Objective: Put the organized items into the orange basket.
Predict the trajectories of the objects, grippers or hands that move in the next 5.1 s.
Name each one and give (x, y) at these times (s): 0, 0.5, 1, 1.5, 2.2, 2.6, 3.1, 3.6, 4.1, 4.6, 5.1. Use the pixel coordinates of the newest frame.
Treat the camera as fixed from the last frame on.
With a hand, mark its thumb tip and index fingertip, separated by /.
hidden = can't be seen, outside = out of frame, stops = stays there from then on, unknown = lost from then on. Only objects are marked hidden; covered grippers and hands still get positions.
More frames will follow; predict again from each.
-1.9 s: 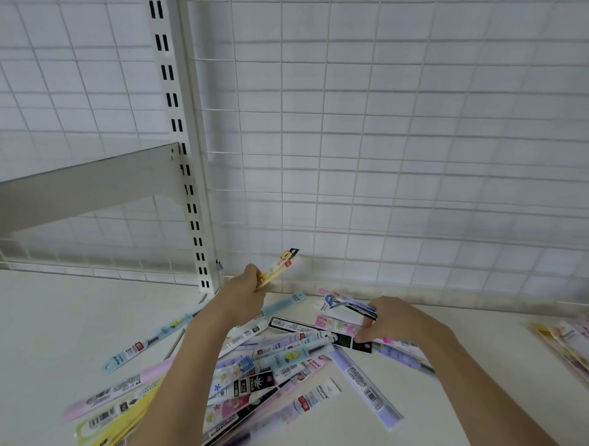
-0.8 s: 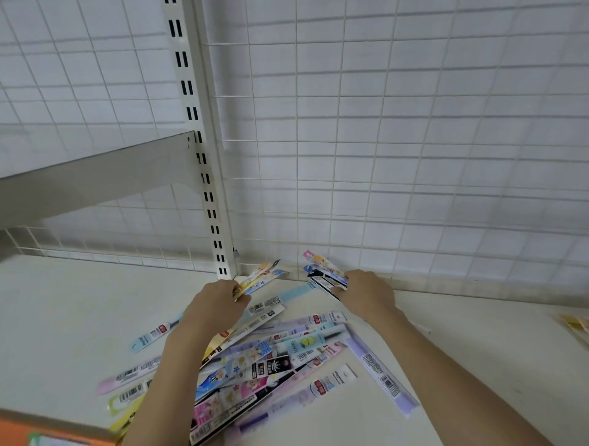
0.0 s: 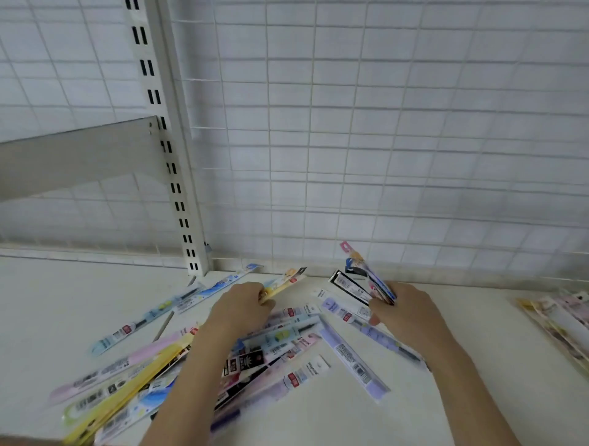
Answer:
bunch of yellow pen refill packets: (276, 286) (282, 281) (281, 260) (265, 260) (237, 293) (204, 313) (205, 332) (268, 357) outside outside (135, 352)
bunch of pink, blue and black refill packets: (373, 279) (402, 294) (378, 278) (360, 283) (366, 303) (338, 316) (350, 310) (414, 397) (414, 403) (328, 362) (277, 310)
left hand: (271, 296)/(260, 307) (269, 291)/(262, 292) (277, 266)/(269, 282) (260, 268)/(259, 282) (240, 300)/(233, 326) (218, 325)/(199, 345) (211, 350)/(189, 372) (274, 373)/(253, 405) outside outside (129, 374)/(99, 397)
right hand: (376, 301)/(376, 313) (389, 315)/(408, 322) (386, 302)/(378, 291) (367, 301)/(376, 302) (377, 318)/(391, 329) (327, 345)/(361, 344) (366, 328)/(375, 332) (418, 433)/(457, 431) (432, 425)/(449, 423) (330, 389)/(356, 400) (279, 337)/(285, 345)

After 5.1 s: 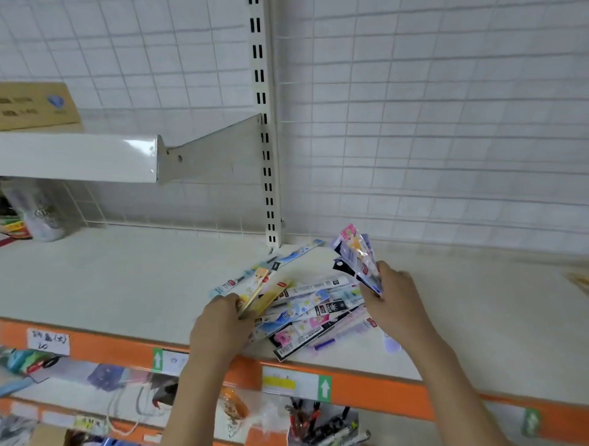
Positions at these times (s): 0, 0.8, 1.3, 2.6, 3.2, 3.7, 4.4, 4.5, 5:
bunch of yellow pen refill packets: (254, 292) (278, 228) (312, 244) (270, 247) (244, 244) (223, 248) (252, 275) (253, 276) (237, 260)
bunch of pink, blue and black refill packets: (363, 264) (383, 256) (414, 256) (390, 262) (307, 278) (303, 272) (367, 261) (366, 263) (372, 257)
left hand: (250, 307)/(237, 319) (283, 237)/(266, 248) (291, 255)/(292, 257) (253, 262)/(253, 268) (248, 256)/(230, 272) (217, 267)/(211, 271) (253, 307)/(237, 303) (249, 306)/(235, 302) (224, 277)/(219, 282)
right hand: (363, 285)/(372, 288) (381, 273)/(387, 270) (409, 275)/(418, 274) (389, 279)/(396, 278) (311, 294)/(324, 300) (303, 290)/(321, 296) (363, 289)/(376, 252) (360, 293)/(364, 272) (371, 281)/(376, 280)

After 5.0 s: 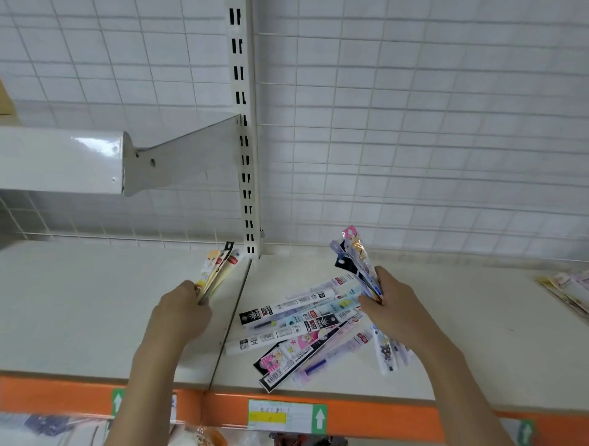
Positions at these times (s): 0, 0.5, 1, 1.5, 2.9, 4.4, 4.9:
bunch of yellow pen refill packets: (214, 276) (204, 264) (258, 241) (453, 249) (471, 279) outside outside
bunch of pink, blue and black refill packets: (363, 269) (284, 294) (320, 268) (528, 247) outside outside outside
left hand: (199, 297)/(193, 302) (218, 277)/(198, 291) (261, 256)/(251, 266) (472, 259)/(467, 264) (490, 295)/(489, 315) outside/(573, 286) outside/(563, 305)
right hand: (363, 295)/(368, 294) (297, 305)/(299, 295) (335, 277)/(338, 272) (511, 265)/(517, 248) outside outside outside

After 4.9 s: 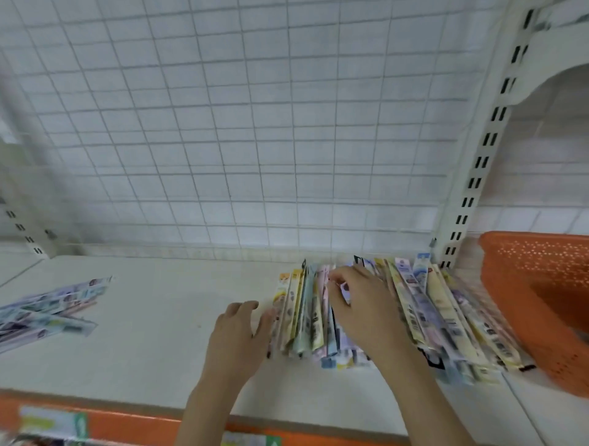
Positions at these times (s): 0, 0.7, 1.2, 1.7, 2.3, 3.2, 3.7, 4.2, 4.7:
bunch of black, white and purple refill packets: hidden outside outside outside outside outside (10, 285) outside outside
bunch of light blue and pink refill packets: (51, 322) (51, 322) (51, 322) (43, 314) (82, 287) (82, 302) (97, 322) (82, 312) (80, 303)
left hand: (267, 305)/(257, 300) outside outside outside outside outside (20, 302)/(10, 303) outside outside
right hand: (330, 278)/(325, 278) (101, 321)/(107, 318) (50, 317)/(56, 322) (27, 316)/(48, 294) (47, 301)/(68, 291) (51, 315)/(61, 315) (68, 329)/(76, 330) (56, 318)/(63, 319) (52, 304)/(64, 306)

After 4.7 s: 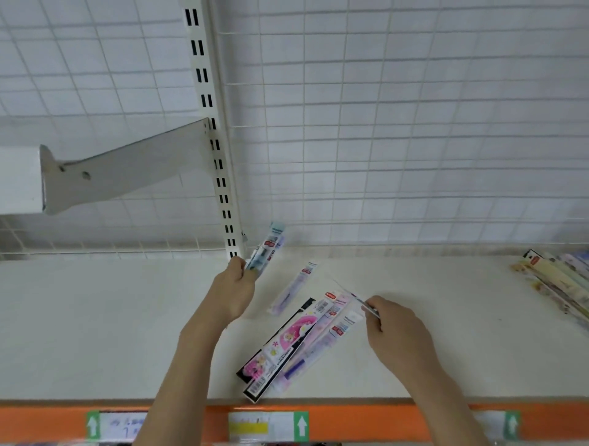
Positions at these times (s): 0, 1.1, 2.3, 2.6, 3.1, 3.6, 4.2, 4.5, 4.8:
bunch of black, white and purple refill packets: (262, 254) (226, 276) (289, 286) (307, 288) (241, 281) (292, 303) (275, 308) (235, 284) (223, 286)
bunch of light blue and pink refill packets: (363, 303) (296, 318) (371, 272) (370, 288) (347, 294) (357, 294) (355, 296) (340, 306) (293, 294)
left hand: (255, 264)/(252, 277) (208, 302)/(206, 311) (295, 302)/(272, 315) (305, 312)/(291, 313) (228, 304)/(227, 315) (298, 334)/(269, 317) (251, 330)/(247, 329) (217, 315)/(213, 316) (205, 317)/(202, 324)
right hand: (368, 304)/(364, 307) (301, 317)/(288, 309) (374, 287)/(364, 274) (369, 300)/(370, 293) (352, 304)/(353, 320) (364, 305)/(369, 323) (362, 307)/(363, 321) (329, 319)/(356, 342) (271, 309)/(305, 314)

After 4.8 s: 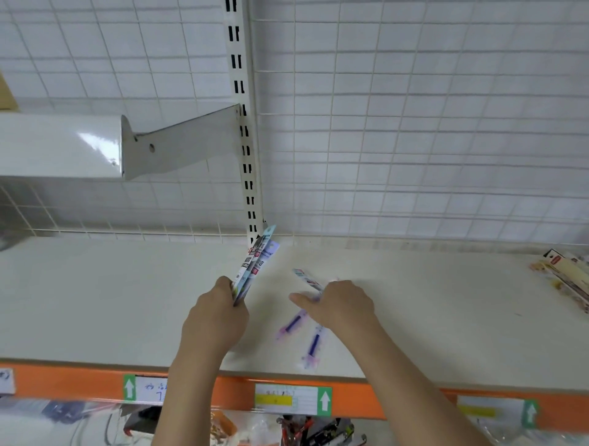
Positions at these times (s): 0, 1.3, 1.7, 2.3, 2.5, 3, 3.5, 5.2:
bunch of black, white and purple refill packets: (252, 267) (326, 268) (406, 274) (537, 262) (564, 254) outside outside outside
bunch of light blue and pink refill packets: (311, 281) (433, 254) outside outside outside outside outside outside
left hand: (231, 296)/(230, 302) (326, 291)/(318, 285) (419, 295)/(410, 303) (550, 283)/(554, 305) (575, 274)/(582, 294) outside outside outside
right hand: (293, 293)/(325, 300) (414, 272)/(419, 285) (568, 276)/(562, 295) outside outside outside outside outside

